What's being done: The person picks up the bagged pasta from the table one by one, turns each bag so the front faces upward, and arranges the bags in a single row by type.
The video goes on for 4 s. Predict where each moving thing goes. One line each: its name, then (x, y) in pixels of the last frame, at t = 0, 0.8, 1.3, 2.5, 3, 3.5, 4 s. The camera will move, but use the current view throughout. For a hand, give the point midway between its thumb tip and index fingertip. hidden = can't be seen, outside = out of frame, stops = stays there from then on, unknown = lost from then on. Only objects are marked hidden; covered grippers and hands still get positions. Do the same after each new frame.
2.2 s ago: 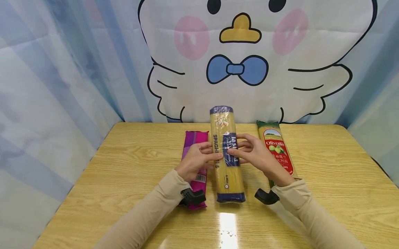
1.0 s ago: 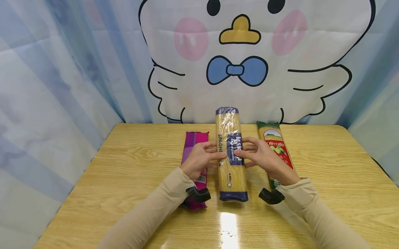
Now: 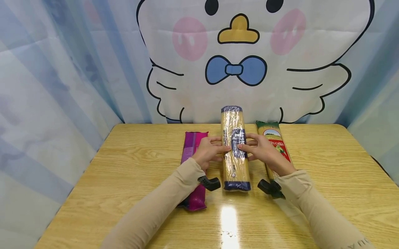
left hand: (228, 142) (231, 142) (233, 143) (231, 143) (219, 139) (208, 139) (196, 141)
right hand: (241, 140) (242, 140) (244, 141) (246, 141) (240, 138) (230, 140) (222, 143)

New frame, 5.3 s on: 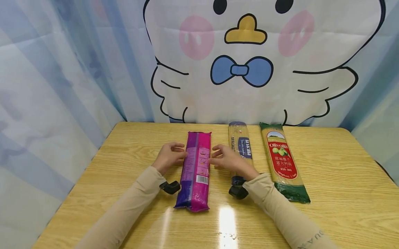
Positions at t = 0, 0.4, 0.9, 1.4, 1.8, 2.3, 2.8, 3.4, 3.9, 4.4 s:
pink and purple pasta bag: (196, 169) (196, 169) (196, 169) (196, 169) (197, 170) (198, 168) (202, 165) (206, 163) stops
left hand: (187, 149) (189, 152) (189, 154) (189, 154) (189, 154) (190, 152) (192, 149) (198, 142) (204, 142) (208, 146)
right hand: (211, 154) (208, 158) (208, 159) (205, 158) (206, 159) (206, 156) (209, 151) (211, 147) stops

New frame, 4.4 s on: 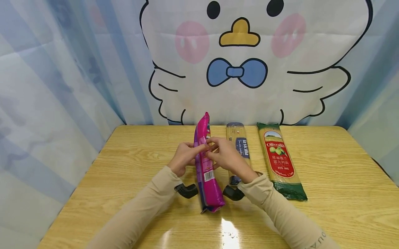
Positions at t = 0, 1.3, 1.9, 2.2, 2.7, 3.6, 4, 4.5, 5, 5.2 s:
pink and purple pasta bag: (206, 163) (205, 159) (207, 158) (207, 158) (209, 156) (208, 155) stops
left hand: (206, 146) (202, 142) (204, 142) (204, 142) (204, 140) (208, 139) (209, 139) (205, 138) stops
right hand: (206, 148) (212, 146) (212, 148) (212, 148) (213, 147) (211, 146) (211, 146) (211, 145) (215, 143) (216, 143)

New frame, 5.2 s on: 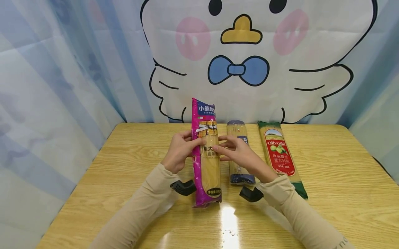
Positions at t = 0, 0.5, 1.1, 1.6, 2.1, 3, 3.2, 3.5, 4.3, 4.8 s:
left hand: (205, 135) (204, 134) (202, 133) (202, 141) (202, 141) (200, 141) (200, 141) (200, 140) (198, 141) (196, 144)
right hand: (217, 141) (217, 143) (214, 140) (216, 140) (216, 140) (217, 142) (217, 143) (217, 142) (213, 142) (209, 146)

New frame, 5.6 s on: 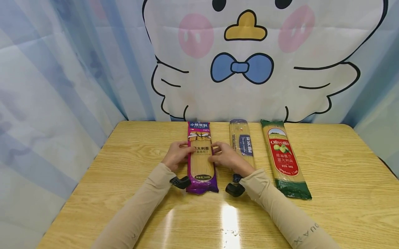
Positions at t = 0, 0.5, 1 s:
left hand: (195, 145) (191, 141) (198, 137)
right hand: (210, 151) (211, 149) (217, 144)

